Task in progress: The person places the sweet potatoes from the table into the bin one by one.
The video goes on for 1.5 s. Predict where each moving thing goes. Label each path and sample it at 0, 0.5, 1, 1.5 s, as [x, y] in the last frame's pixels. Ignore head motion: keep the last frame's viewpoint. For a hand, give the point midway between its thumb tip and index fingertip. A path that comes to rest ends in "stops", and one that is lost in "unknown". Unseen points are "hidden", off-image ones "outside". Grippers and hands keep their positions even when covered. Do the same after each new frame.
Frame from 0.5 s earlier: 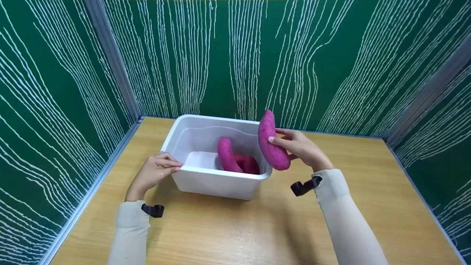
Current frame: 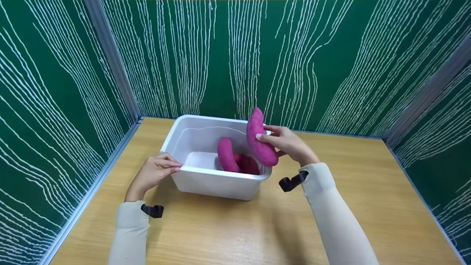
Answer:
purple sweet potato: [258, 140] [250, 139] [246, 140] [246, 141]
right hand: [267, 131] [259, 131] [255, 132] [255, 133]

